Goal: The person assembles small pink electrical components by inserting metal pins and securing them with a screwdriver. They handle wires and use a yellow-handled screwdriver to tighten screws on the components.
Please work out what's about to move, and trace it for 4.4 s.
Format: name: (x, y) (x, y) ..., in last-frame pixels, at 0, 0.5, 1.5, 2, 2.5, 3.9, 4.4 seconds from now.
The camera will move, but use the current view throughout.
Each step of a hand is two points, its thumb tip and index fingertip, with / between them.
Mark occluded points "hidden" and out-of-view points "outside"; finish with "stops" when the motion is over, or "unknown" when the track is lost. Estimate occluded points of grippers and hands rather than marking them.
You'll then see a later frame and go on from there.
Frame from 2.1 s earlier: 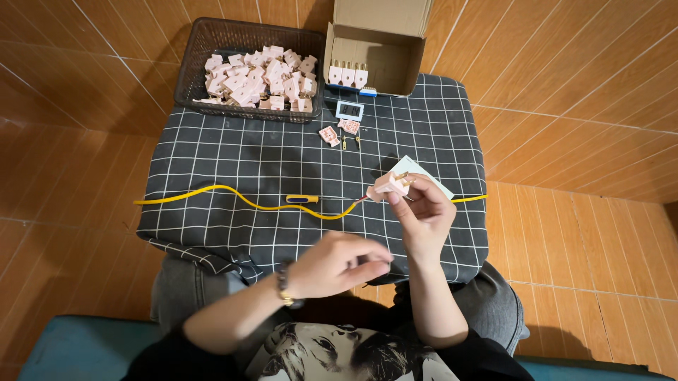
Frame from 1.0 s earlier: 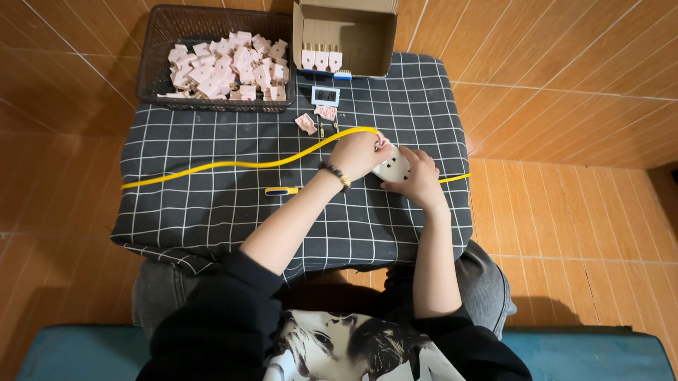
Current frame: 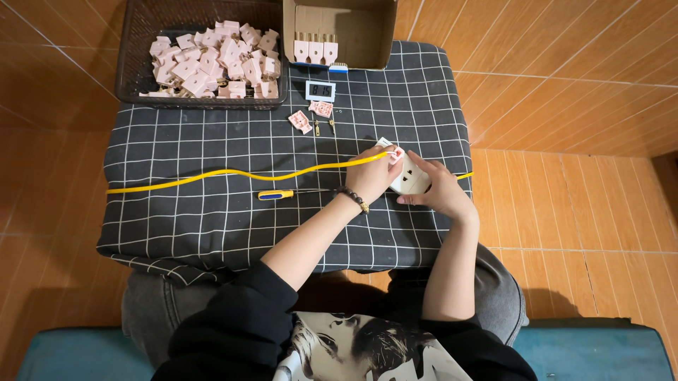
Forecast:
yellow-handled screwdriver: (286, 194) (286, 194) (286, 194) (286, 194) (286, 194) (291, 192) (250, 214)
yellow cable: (254, 176) (251, 176) (250, 177) (253, 178) (251, 176) (219, 183) (224, 186)
pink plug shell half (cover): (395, 155) (395, 154) (401, 157) (414, 167) (405, 159) (377, 132) (374, 141)
pink plug shell half (ribbed base): (397, 156) (397, 156) (404, 158) (416, 168) (408, 160) (379, 134) (376, 143)
white socket box: (405, 171) (406, 173) (404, 170) (398, 167) (400, 168) (387, 167) (387, 167)
left hand: (401, 158)/(395, 150) (401, 158)/(395, 148) (410, 161)/(398, 172) (419, 171)/(406, 175) (418, 158)/(409, 171) (281, 198)/(286, 190) (248, 218)/(267, 208)
right hand: (398, 206)/(410, 153) (397, 204)/(409, 152) (394, 203)/(407, 156) (401, 203)/(407, 155) (400, 203)/(412, 159) (391, 139)/(367, 133) (389, 148)/(361, 146)

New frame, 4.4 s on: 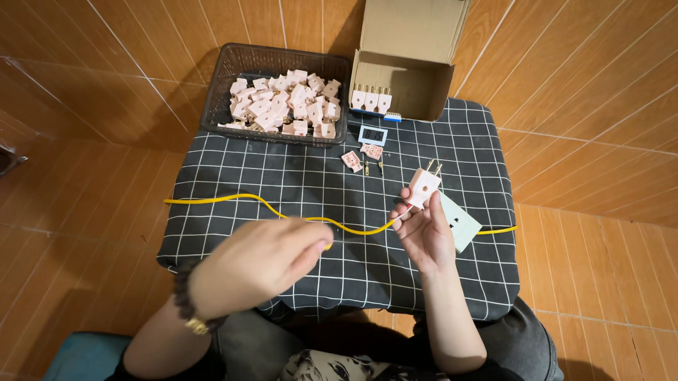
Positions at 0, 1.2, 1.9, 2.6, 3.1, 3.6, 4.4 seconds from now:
yellow-handled screwdriver: (326, 244) (375, 226) (388, 205) (371, 199) stops
pink plug shell half (cover): (423, 187) (418, 204) (428, 198) (431, 200) (424, 200) (425, 199) (418, 200)
pink plug shell half (ribbed base): (425, 189) (421, 205) (432, 199) (437, 200) (432, 199) (432, 199) (425, 199)
brass plug pin: (430, 165) (423, 182) (431, 176) (434, 178) (424, 177) (425, 177) (419, 178)
brass plug pin: (439, 169) (434, 186) (440, 178) (443, 180) (435, 178) (436, 178) (427, 178)
left hand: (317, 247)/(331, 240) (368, 241)/(366, 231) (379, 214)/(388, 209) (369, 187)/(354, 200) (375, 195)/(368, 185) (377, 206)/(376, 181) (370, 192)/(373, 174)
right hand: (437, 196)/(410, 191) (429, 215)/(415, 216) (438, 204)/(434, 192) (437, 206)/(437, 194) (431, 205)/(431, 194) (432, 205)/(433, 193) (426, 204)/(426, 191)

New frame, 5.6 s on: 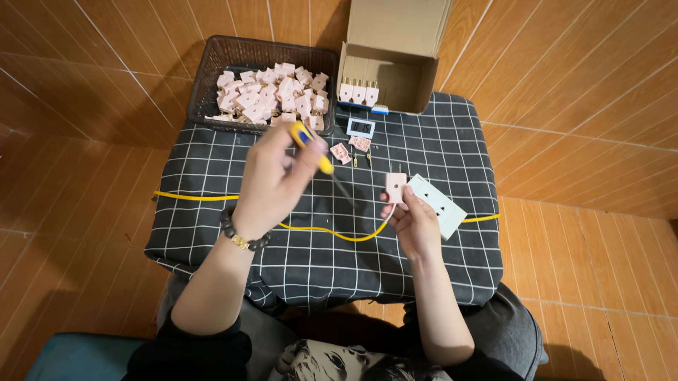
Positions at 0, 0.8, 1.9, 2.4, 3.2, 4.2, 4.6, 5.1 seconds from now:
yellow-handled screwdriver: (321, 161) (370, 196) (354, 181) (349, 178) (342, 173) (359, 194) (343, 181) (340, 197)
yellow cable: (286, 226) (272, 216) (266, 205) (265, 205) (265, 211) (267, 214) (259, 204) (294, 231)
pink plug shell half (cover): (396, 187) (383, 191) (377, 183) (371, 179) (381, 175) hidden hidden hidden
pink plug shell half (ribbed base): (398, 189) (388, 192) (390, 188) (376, 200) (367, 212) stops
brass plug pin: hidden hidden (392, 178) (384, 177) (396, 183) (387, 196) (377, 205) (375, 210)
brass plug pin: hidden hidden hidden hidden (407, 191) (405, 201) (417, 203) (422, 204)
left hand: (319, 145)/(322, 142) (378, 206)/(390, 180) (376, 203)/(384, 171) (372, 197)/(378, 167) (380, 186)/(383, 161) (388, 200)/(399, 184) (374, 197)/(377, 191) (368, 205)/(371, 205)
right hand: (408, 188)/(391, 190) (394, 200)/(382, 201) (396, 196)/(381, 193) (382, 201)/(375, 199) (390, 200)/(382, 198) (387, 212)/(376, 216) (385, 215)/(379, 212) (385, 213)/(381, 214)

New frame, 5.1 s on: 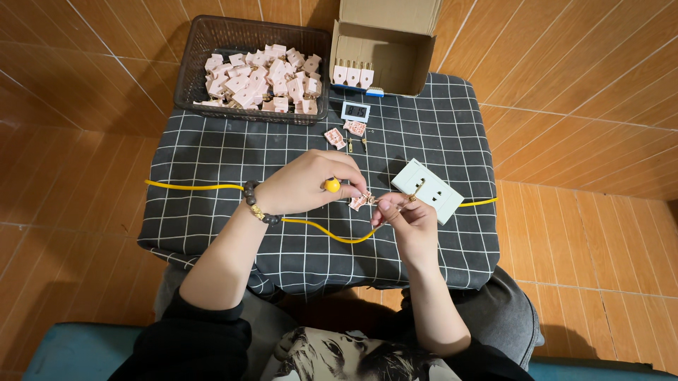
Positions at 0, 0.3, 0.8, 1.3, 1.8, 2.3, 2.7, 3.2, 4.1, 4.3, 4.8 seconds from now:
yellow-handled screwdriver: (332, 185) (336, 186) (346, 184) (351, 210) (337, 176) (352, 188) (329, 171) (337, 187) (341, 188) (345, 190) (331, 166)
yellow cable: (286, 220) (247, 187) (260, 201) (253, 202) (260, 204) (245, 205) (278, 218) (242, 196) (239, 204) (243, 205) (278, 218)
brass plug pin: (369, 198) (372, 200) (375, 187) (378, 218) hidden hidden hidden hidden hidden hidden hidden
brass plug pin: (416, 190) (422, 194) (423, 198) (431, 191) (421, 189) (380, 207) (367, 182) (373, 197) (361, 194) (364, 194) (349, 169)
left hand: (360, 193)/(364, 193) (362, 192)/(364, 193) (364, 180)/(365, 180) (372, 214)/(370, 213) (338, 181)/(338, 176) (379, 199)/(393, 195) (359, 176)/(363, 174) (365, 190)/(369, 190) (346, 193)/(351, 188) (345, 196)/(355, 185) (333, 172)/(342, 165)
right hand: (379, 201)/(375, 201) (381, 199)/(379, 199) (380, 200)/(381, 198) (392, 191)/(390, 192) (384, 196)/(381, 195) (355, 226)/(352, 223) (377, 203)/(373, 196) (385, 199)/(380, 199) (366, 204)/(370, 194) (368, 202)/(369, 194) (377, 197)/(376, 192)

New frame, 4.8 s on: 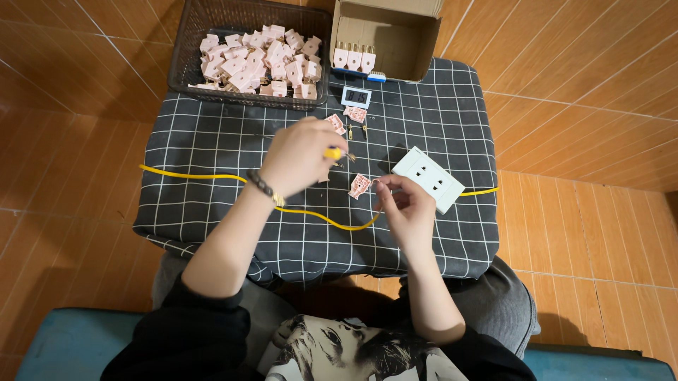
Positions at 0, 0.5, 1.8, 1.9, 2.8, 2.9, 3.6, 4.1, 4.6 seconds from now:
yellow-handled screwdriver: (332, 153) (327, 155) (300, 158) (299, 162) (292, 200) stops
yellow cable: (280, 208) (259, 188) (259, 182) stops
pink plug shell half (ribbed base): (359, 186) (359, 186) (359, 180) (362, 173) (391, 164) (393, 164) (380, 175) (387, 168) (394, 116)
brass plug pin: (351, 157) (338, 160) stops
left hand: (334, 160)/(343, 153) (330, 160)/(333, 155) (300, 161)/(305, 164) (298, 167)/(305, 171) (327, 177)/(332, 164) (330, 160)/(332, 160) (332, 167)/(335, 161) (333, 167)/(334, 159) (334, 163)/(332, 165)
right hand: (379, 186)/(378, 181) (397, 196)/(402, 202) (356, 196)/(366, 171) (357, 188)/(368, 162) (399, 167)/(401, 152) (399, 168)/(403, 152) (383, 171)/(382, 163) (395, 165)/(388, 158) (408, 126)/(390, 104)

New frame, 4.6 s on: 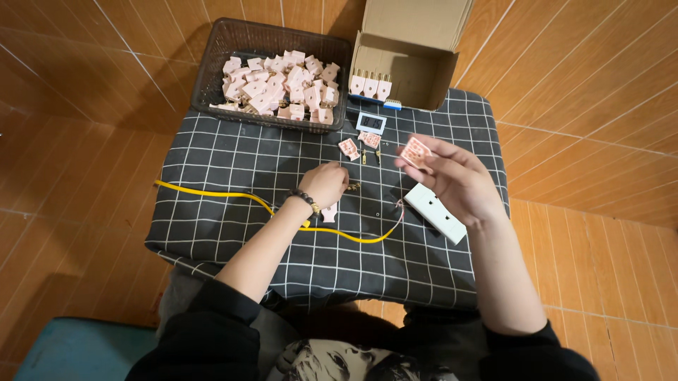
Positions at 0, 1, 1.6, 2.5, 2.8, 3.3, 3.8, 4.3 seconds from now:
yellow-handled screwdriver: (306, 223) hidden hidden (307, 186) (319, 183) (371, 222) (376, 223) (379, 199)
pink plug shell half (ribbed base): (417, 155) (420, 208) (419, 199) (437, 181) (432, 184) (434, 182) (431, 181) (438, 175)
brass plug pin: (349, 185) (415, 193) (410, 186) (427, 169) (426, 172) (428, 168) (428, 166) (437, 157)
left hand: (346, 186)/(344, 188) (389, 189)/(400, 199) (386, 186)/(398, 194) (290, 195)/(302, 188) (316, 177)/(322, 163) (378, 234)/(370, 223) (388, 237)/(377, 229) (384, 211)/(369, 199)
right hand: (426, 159)/(408, 136) (414, 222)/(402, 186) (412, 197)/(403, 179) (434, 178)/(428, 159) (429, 181)/(424, 161) (431, 184)/(433, 159) (432, 183)/(436, 160) (438, 172)/(446, 151)

